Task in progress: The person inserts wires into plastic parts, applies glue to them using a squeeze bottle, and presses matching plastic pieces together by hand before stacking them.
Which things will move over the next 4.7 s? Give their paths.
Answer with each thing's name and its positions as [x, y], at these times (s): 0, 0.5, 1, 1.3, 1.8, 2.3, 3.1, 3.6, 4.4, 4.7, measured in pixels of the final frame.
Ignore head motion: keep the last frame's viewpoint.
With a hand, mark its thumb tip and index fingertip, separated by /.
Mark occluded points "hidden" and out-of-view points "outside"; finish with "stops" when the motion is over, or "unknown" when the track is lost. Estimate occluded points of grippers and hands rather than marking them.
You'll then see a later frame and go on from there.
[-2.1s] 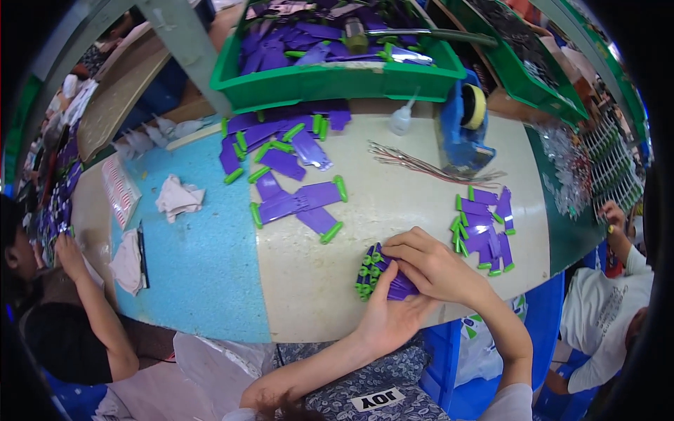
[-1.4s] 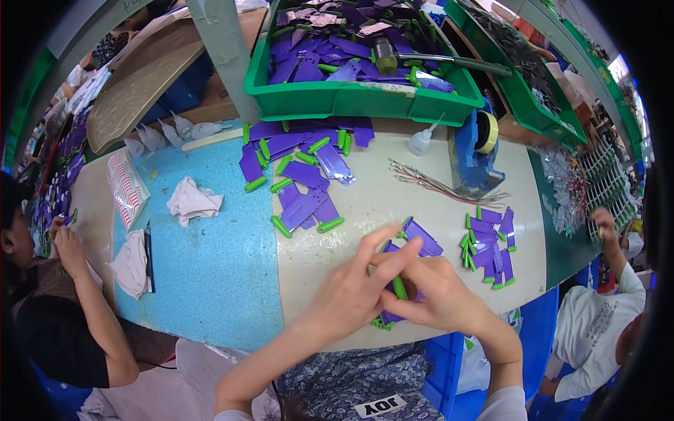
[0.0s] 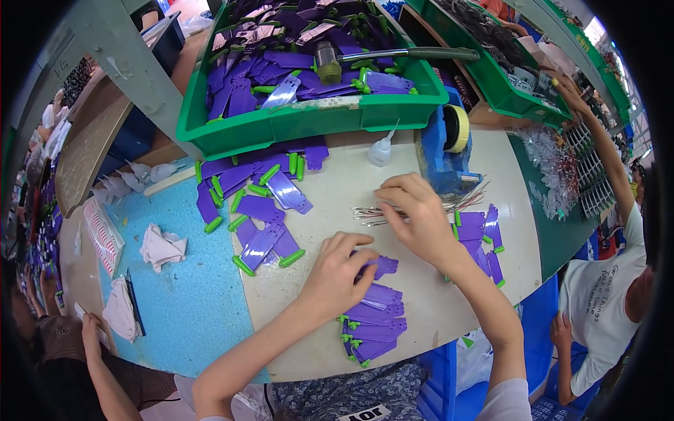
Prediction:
purple plastic wing with green tip: [379, 267] [366, 258] [368, 248] [367, 250] [367, 238] [370, 232] [367, 237] [369, 237] [353, 232] [345, 212]
purple plastic wing with green tip: hidden hidden hidden hidden hidden hidden hidden hidden [373, 282] [350, 257]
thin red wire with LED: hidden [372, 228] [372, 231] [372, 233] [372, 235] [386, 216] [402, 217] [402, 217] hidden hidden
left hand: [368, 265]/[372, 255] [354, 270]/[363, 238] [363, 272]/[357, 235] [364, 271]/[357, 239] [363, 271]/[348, 258] [361, 273]/[360, 255] [363, 268]/[371, 215] [360, 270]/[353, 256] [358, 298]/[364, 282] [350, 275]/[350, 250]
right hand: [385, 207]/[383, 198] [370, 248]/[370, 239] [369, 261]/[362, 254] [368, 262]/[362, 258] [373, 245]/[380, 242] [392, 227]/[391, 210] [393, 261]/[379, 260] [368, 261]/[360, 249] [383, 228]/[385, 222] [369, 248]/[374, 239]

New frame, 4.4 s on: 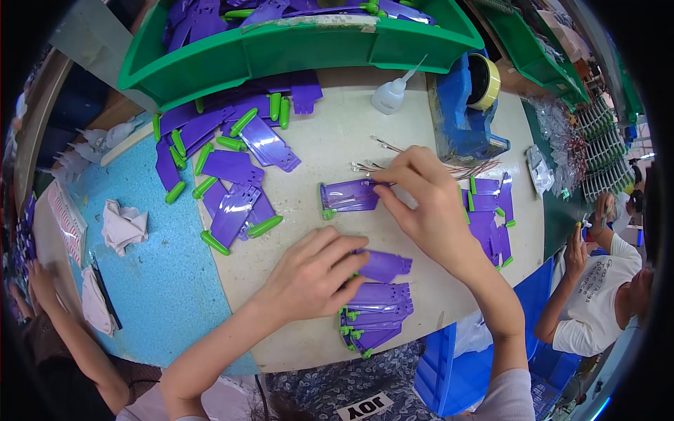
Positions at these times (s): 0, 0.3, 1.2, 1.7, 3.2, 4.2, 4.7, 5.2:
purple plastic wing with green tip: [350, 196] [332, 162] stops
purple plastic wing with green tip: [379, 265] [352, 232] [354, 228] [368, 209] [356, 178] stops
purple plastic wing with green tip: hidden hidden hidden hidden hidden [359, 226] [359, 206] [359, 213]
thin red wire with LED: hidden hidden hidden [466, 207] [406, 184] stops
left hand: [355, 277]/[363, 259] [345, 248]/[346, 219] [356, 256]/[344, 234] [357, 257]/[351, 240] [356, 292]/[365, 273] [355, 254]/[347, 211] [346, 237]/[343, 214] [347, 252]/[340, 217]
right hand: [388, 192]/[392, 185] [372, 219]/[379, 208] [360, 242]/[358, 235] [385, 210]/[390, 199] [400, 147]/[404, 143] [363, 242]/[352, 227] [362, 221]/[353, 208] [363, 229]/[355, 218]

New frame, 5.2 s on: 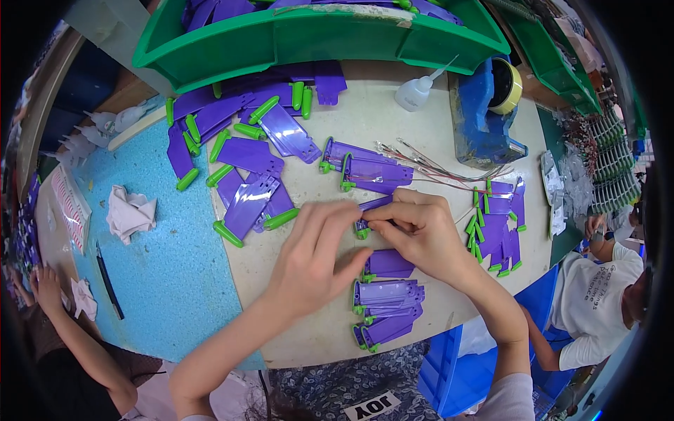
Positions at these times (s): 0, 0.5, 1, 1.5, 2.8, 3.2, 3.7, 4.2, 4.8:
purple plastic wing with green tip: [375, 209] [376, 205] [380, 206] [383, 197] [388, 194] [384, 196] [383, 191] [362, 177] [362, 177]
purple plastic wing with green tip: [388, 264] [388, 264] [388, 264] [388, 264] [388, 264] [388, 264] [388, 264] [370, 245] [387, 225]
thin red wire with LED: hidden hidden hidden [380, 204] [430, 190] [415, 185] [421, 168] stops
left hand: [361, 249]/[358, 212] [365, 236]/[358, 217] [367, 239]/[360, 220] [368, 236]/[349, 226] [373, 235]/[379, 192] [367, 232]/[372, 212] [360, 230]/[383, 202] [367, 259]/[377, 214] [375, 258]/[372, 224]
right hand: [378, 226]/[370, 214] [378, 221]/[369, 212] [375, 228]/[369, 222] [394, 202]/[400, 200] [381, 229]/[369, 214] [429, 181]/[429, 177] [420, 131]/[428, 131] [378, 243]/[377, 235] [381, 238]/[379, 233]

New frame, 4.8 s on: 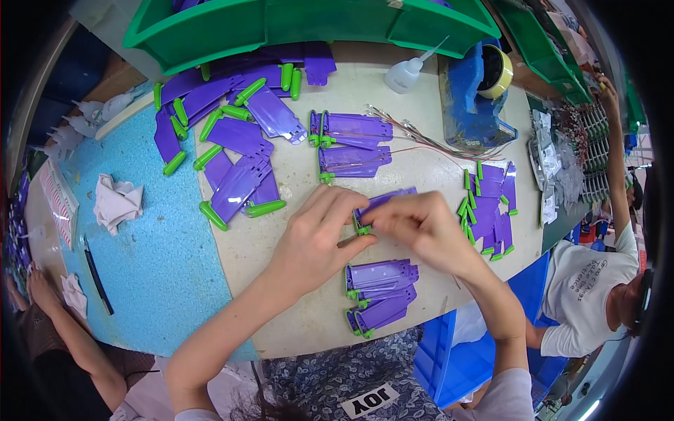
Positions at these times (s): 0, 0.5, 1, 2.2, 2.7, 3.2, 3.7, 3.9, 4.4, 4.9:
purple plastic wing with green tip: [381, 206] [379, 197] [379, 198] [361, 207] [362, 176] stops
purple plastic wing with green tip: hidden hidden hidden hidden [378, 273] [372, 230] [374, 227] [375, 224] [377, 223] [380, 210]
thin red wire with LED: [371, 218] [417, 189] [417, 189] [417, 189] [417, 189] [417, 189] [417, 189] [417, 189] [417, 189] hidden
thin red wire with LED: hidden hidden hidden hidden hidden [448, 186] [446, 195] [444, 194] [444, 199] [434, 225]
left hand: [369, 241]/[366, 205] [367, 247]/[368, 223] [367, 240]/[383, 192] [362, 240]/[360, 188] [351, 289]/[359, 263] [358, 248]/[361, 206] [368, 253]/[364, 214] [365, 253]/[360, 224] [367, 254]/[356, 235] [369, 251]/[351, 238]
right hand: [374, 220]/[373, 215] [465, 156]/[467, 150] [487, 152]/[488, 161] [371, 222]/[363, 224] [418, 158]/[430, 155] [372, 231]/[374, 227] [375, 244]/[367, 237] [377, 238]/[368, 232] [376, 245]/[367, 236] [394, 214]/[402, 214]

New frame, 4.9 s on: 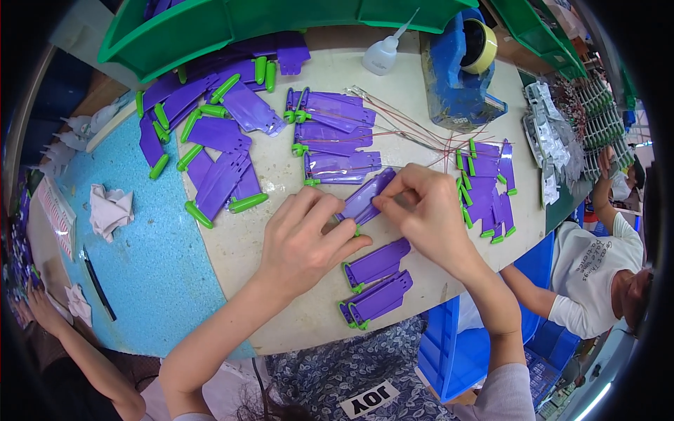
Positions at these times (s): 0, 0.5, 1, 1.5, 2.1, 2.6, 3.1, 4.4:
purple plastic wing with green tip: [368, 198] [369, 197] [366, 196] [381, 189] [375, 193] [373, 195] [370, 196] [354, 170]
purple plastic wing with green tip: [376, 263] [376, 263] [376, 263] [376, 263] [376, 263] [376, 263] [376, 263] [350, 214]
thin red wire with LED: [426, 210] [418, 236] [416, 238] [424, 216] [422, 186] [422, 186] [422, 186] hidden
left hand: [359, 240]/[339, 228] [357, 240]/[338, 224] [357, 243]/[338, 226] [361, 246]/[337, 229] [358, 241]/[337, 223] [363, 239]/[363, 201] [357, 236]/[355, 218] [364, 231]/[351, 179]
right hand: [383, 201]/[391, 200] [391, 200]/[394, 194] [380, 220]/[380, 218] [409, 188]/[410, 177] [474, 134]/[473, 151] [370, 229]/[357, 214] [415, 181]/[417, 158] [357, 213]/[361, 212]

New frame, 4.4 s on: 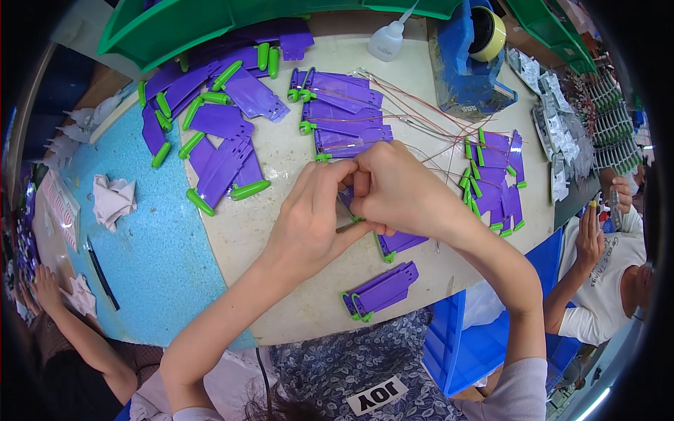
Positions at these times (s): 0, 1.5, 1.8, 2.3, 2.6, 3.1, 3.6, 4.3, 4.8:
purple plastic wing with green tip: [353, 202] [365, 196] [372, 192] [372, 193] [370, 197] [365, 196] [349, 171] stops
purple plastic wing with green tip: hidden hidden hidden hidden hidden hidden [378, 277] [367, 218] [365, 205]
thin red wire with LED: hidden [370, 200] [387, 182] [416, 166] stops
left hand: [367, 220]/[353, 166] [358, 238]/[346, 213] [358, 238]/[344, 224] [357, 240]/[336, 227] [363, 235]/[368, 187] [355, 228]/[361, 203] [359, 294]/[369, 276] [357, 248]/[347, 226] [354, 244]/[338, 229]
right hand: [361, 201]/[365, 200] [377, 205]/[378, 201] [390, 189]/[397, 183] [496, 96]/[486, 111] [406, 213]/[393, 202] [422, 152]/[422, 139] [443, 179]/[455, 172] [369, 236]/[358, 222] [365, 233]/[364, 229]

